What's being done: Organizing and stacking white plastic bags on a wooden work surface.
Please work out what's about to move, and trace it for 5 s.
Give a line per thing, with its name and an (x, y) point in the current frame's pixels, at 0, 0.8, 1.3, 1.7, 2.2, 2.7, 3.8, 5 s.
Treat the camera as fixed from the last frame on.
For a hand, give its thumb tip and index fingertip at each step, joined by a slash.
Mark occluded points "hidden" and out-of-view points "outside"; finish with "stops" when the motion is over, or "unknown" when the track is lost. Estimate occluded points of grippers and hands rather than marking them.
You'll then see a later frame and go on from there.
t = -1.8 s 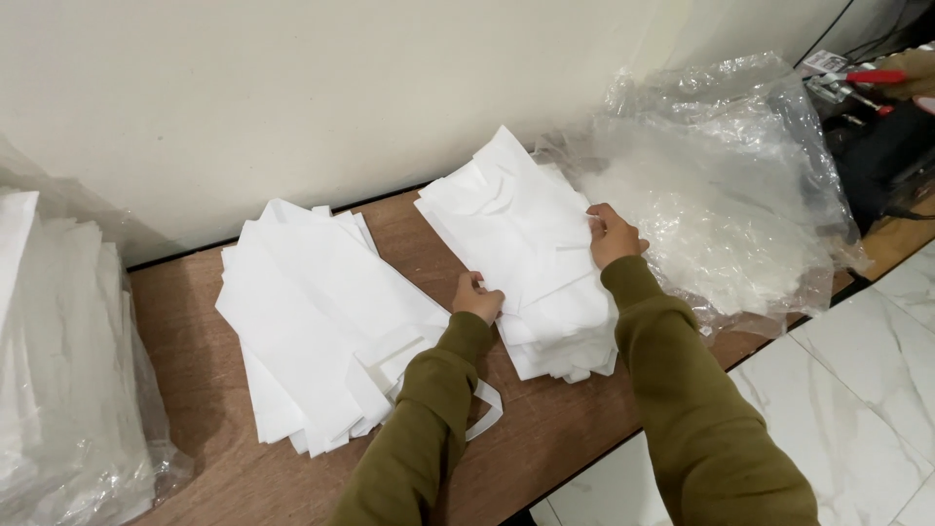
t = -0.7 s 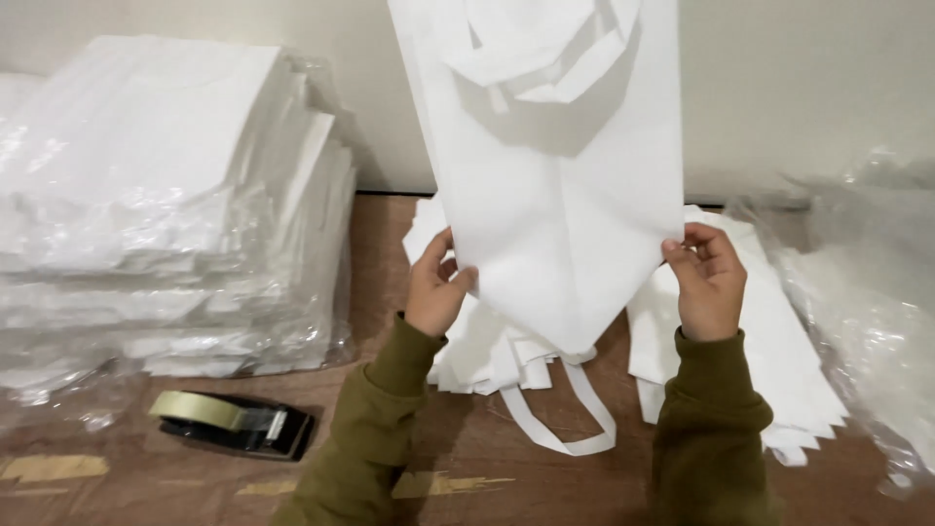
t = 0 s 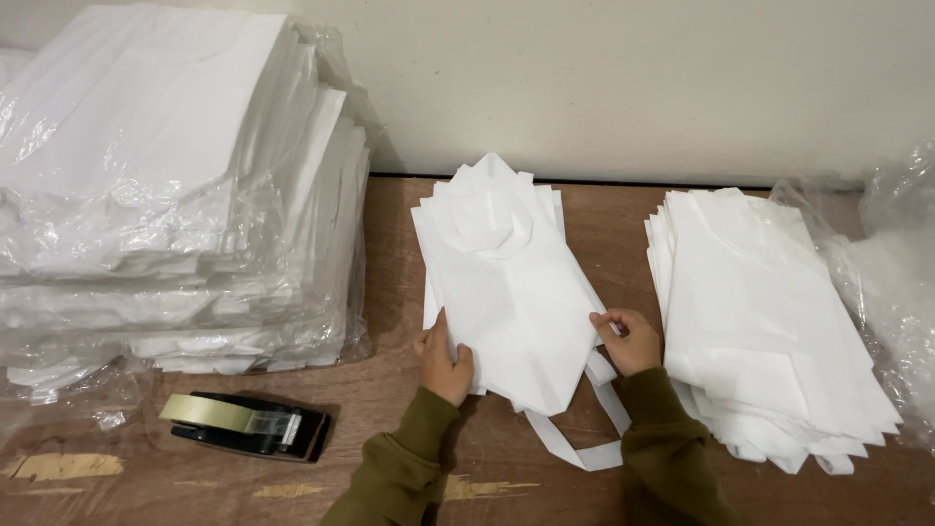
bunch of white bags: (508, 297) (496, 281) (500, 269) (500, 266) (500, 266) (500, 266) (500, 266) hidden
bunch of white bags: (760, 314) (760, 314) (760, 314) (760, 314) (755, 309) (757, 318) (757, 380) (500, 268)
left hand: (459, 347)/(442, 313) (427, 304)/(416, 297) (452, 312)/(431, 297) (444, 315)/(433, 294) (636, 319)/(627, 302) (697, 361)/(671, 340) (626, 394)/(632, 344) (445, 329)/(422, 293)
right hand: (592, 317)/(600, 323) (571, 326)/(579, 325) (564, 326)/(586, 314) (598, 315)/(605, 299) (854, 397)/(849, 391) (843, 407)/(864, 415) outside/(894, 454) (585, 322)/(594, 304)

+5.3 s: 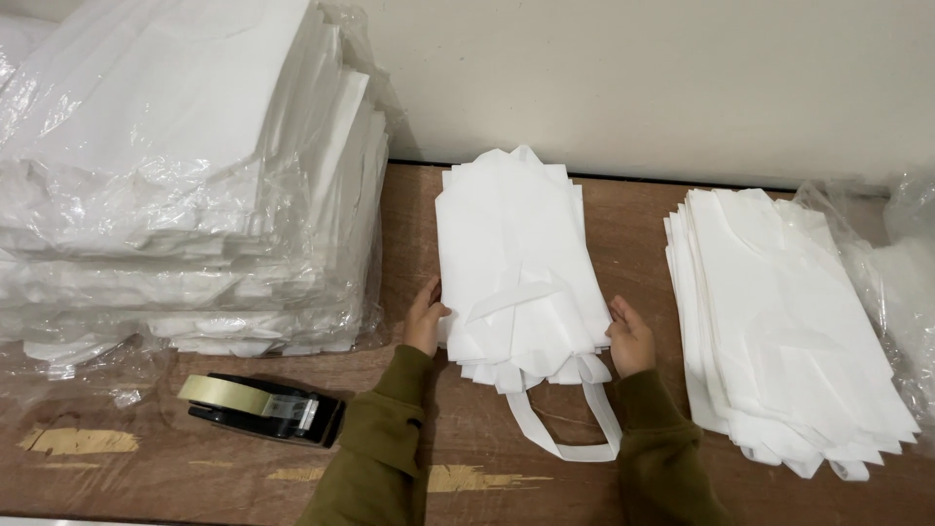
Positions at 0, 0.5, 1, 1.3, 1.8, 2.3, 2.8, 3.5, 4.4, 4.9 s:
bunch of white bags: (520, 263) (520, 262) (520, 265) (522, 264) (530, 249) (529, 247) (531, 239) stops
left hand: (449, 308)/(435, 278) (461, 304)/(439, 269) (475, 314)/(454, 315) (506, 359)/(482, 318) (499, 291)/(490, 283) (484, 353)/(502, 289) (473, 334)/(499, 279) (487, 332)/(475, 305) (509, 401)/(499, 374) (512, 397)/(504, 379)
right hand: (609, 331)/(618, 300) (593, 337)/(603, 307) (578, 339)/(592, 341) (567, 347)/(587, 340) (596, 306)/(610, 294) (595, 365)/(581, 356) (573, 312)/(571, 297) (583, 304)/(562, 291) (571, 329)/(573, 293) (569, 332)/(575, 287)

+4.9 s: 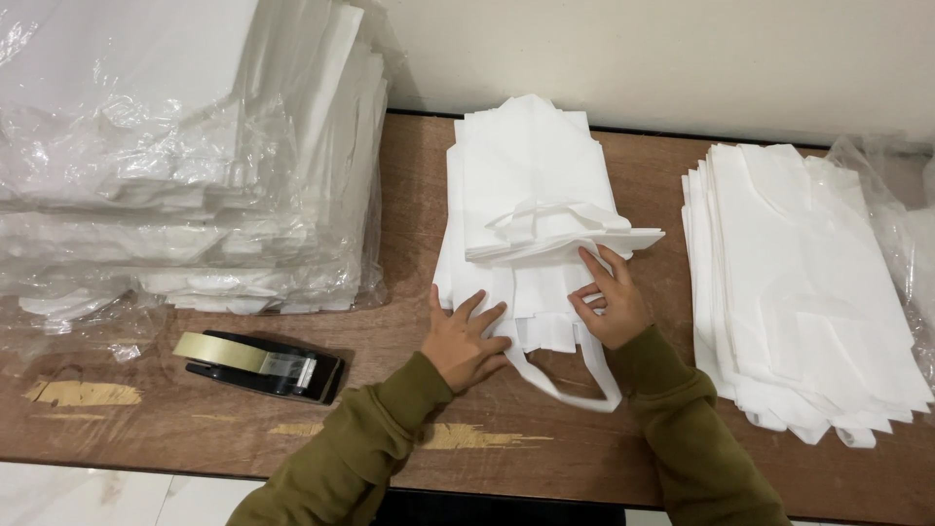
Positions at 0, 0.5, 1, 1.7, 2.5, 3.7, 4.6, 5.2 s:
bunch of white bags: (535, 190) (536, 189) (537, 187) (532, 195) (523, 219) (511, 222) stops
bunch of white bags: (809, 273) (809, 273) (809, 273) (809, 273) (809, 273) (812, 276) (782, 260) (749, 126)
left hand: (511, 362)/(504, 344) (479, 295)/(467, 300) (477, 291)/(477, 286) (479, 290)/(485, 272) (462, 265)/(434, 245) (763, 309)/(718, 285) (690, 289)/(684, 266) (615, 163)/(616, 135)
right hand: (573, 296)/(582, 250) (582, 300)/(583, 257) (566, 279)/(583, 251) (554, 304)/(576, 268) (603, 263)/(622, 261) (874, 345)/(900, 353) (847, 315)/(854, 311) (806, 206)/(822, 202)

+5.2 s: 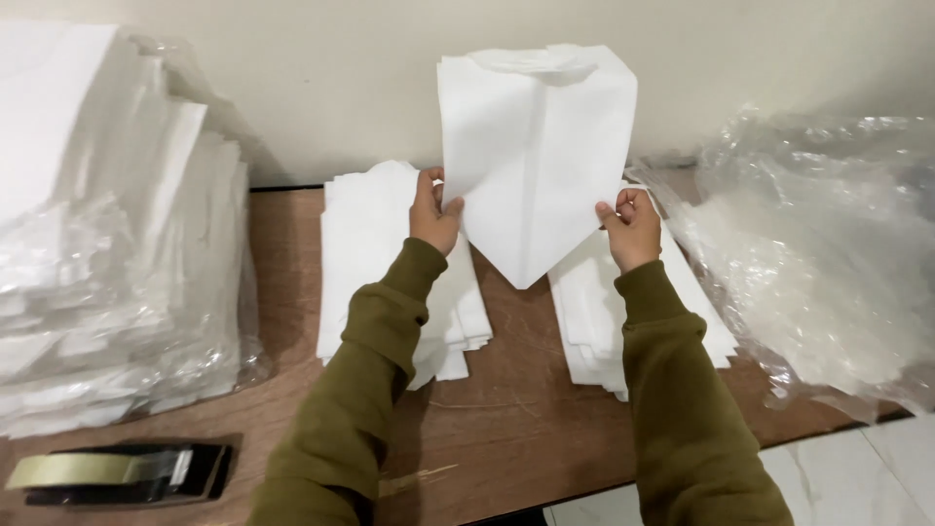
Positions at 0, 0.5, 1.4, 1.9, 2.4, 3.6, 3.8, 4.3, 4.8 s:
bunch of white bags: (536, 158) (386, 273) (379, 258) (388, 261) (398, 253) (408, 261) stops
bunch of white bags: hidden (627, 271) (627, 271) (627, 271) (627, 271) (622, 278) (621, 278) (639, 273) (577, 259)
left hand: (455, 200)/(450, 178) (338, 303)/(314, 279) (329, 303)/(325, 293) (338, 310)/(327, 296) (340, 309)/(325, 294) (576, 304)/(557, 295) (576, 301)/(557, 294) (581, 296)/(565, 282) (481, 247)/(477, 240)
right hand: (603, 210)/(613, 205) (460, 287)/(475, 282) (469, 298)/(475, 278) (472, 298)/(477, 276) (471, 293)/(486, 268) (686, 325)/(703, 323) (687, 324)/(708, 323) (729, 309)/(735, 317) (675, 277)/(657, 271)

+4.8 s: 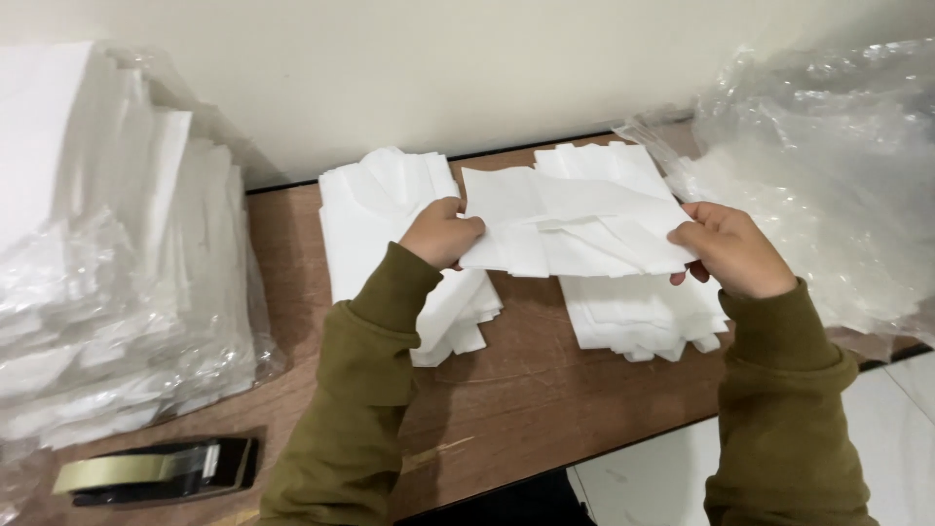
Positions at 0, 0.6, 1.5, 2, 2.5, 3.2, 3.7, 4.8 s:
bunch of white bags: (573, 226) (384, 225) (382, 246) (388, 246) (403, 245) stops
bunch of white bags: hidden (613, 233) (613, 233) (613, 233) (613, 233) (622, 227) (621, 228) (619, 193)
left hand: (476, 225)/(473, 219) (324, 272)/(310, 260) (334, 298)/(324, 289) (340, 301)/(326, 292) (403, 210)/(391, 199) (592, 261)/(564, 251) (579, 254)/(561, 247) (557, 216)/(559, 206)
right hand: (674, 235)/(656, 231) (473, 267)/(484, 255) (466, 289)/(472, 270) (468, 287)/(471, 267) (642, 239)/(642, 233) (700, 258)/(715, 266) (704, 249)/(715, 249) (692, 227)/(691, 213)

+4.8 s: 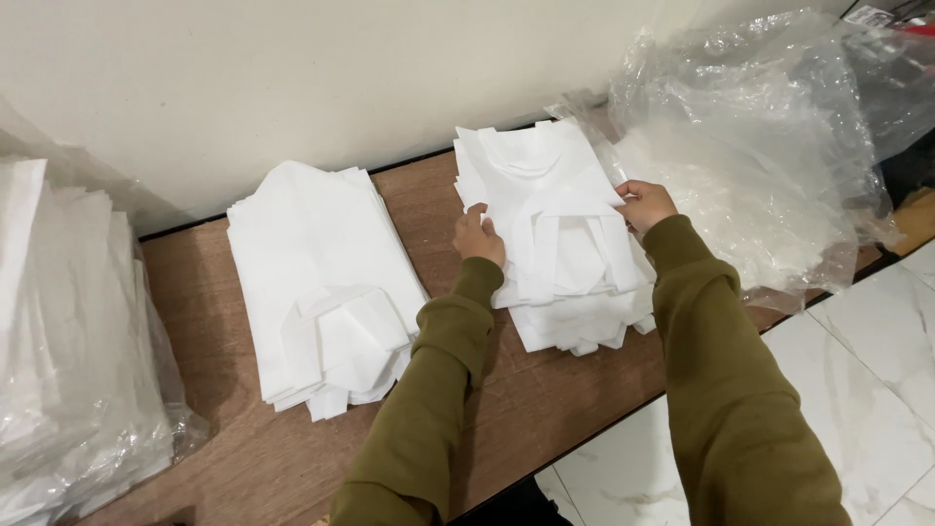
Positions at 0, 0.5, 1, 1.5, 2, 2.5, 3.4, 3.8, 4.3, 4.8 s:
bunch of white bags: (541, 190) (540, 205) (476, 139) (312, 257) (294, 282) (302, 280) (311, 279) stops
bunch of white bags: hidden hidden hidden (549, 238) (549, 238) (549, 238) (549, 238) (549, 238) (552, 245) (564, 255)
left hand: (483, 220)/(484, 209) (500, 241)/(490, 231) (418, 171)/(408, 153) (248, 309)/(233, 289) (249, 342)/(235, 332) (257, 341)/(238, 329) (277, 338)/(249, 329) (328, 278)/(309, 259) (512, 299)/(481, 282) (520, 308)/(494, 288)
right hand: (616, 213)/(614, 199) (605, 214)/(613, 203) (560, 139)/(571, 125) (400, 277)/(414, 253) (374, 299)/(399, 276) (386, 289)/(407, 270) (392, 285)/(420, 266) (588, 250)/(585, 238) (619, 287)/(641, 274) (635, 288)/(643, 296)

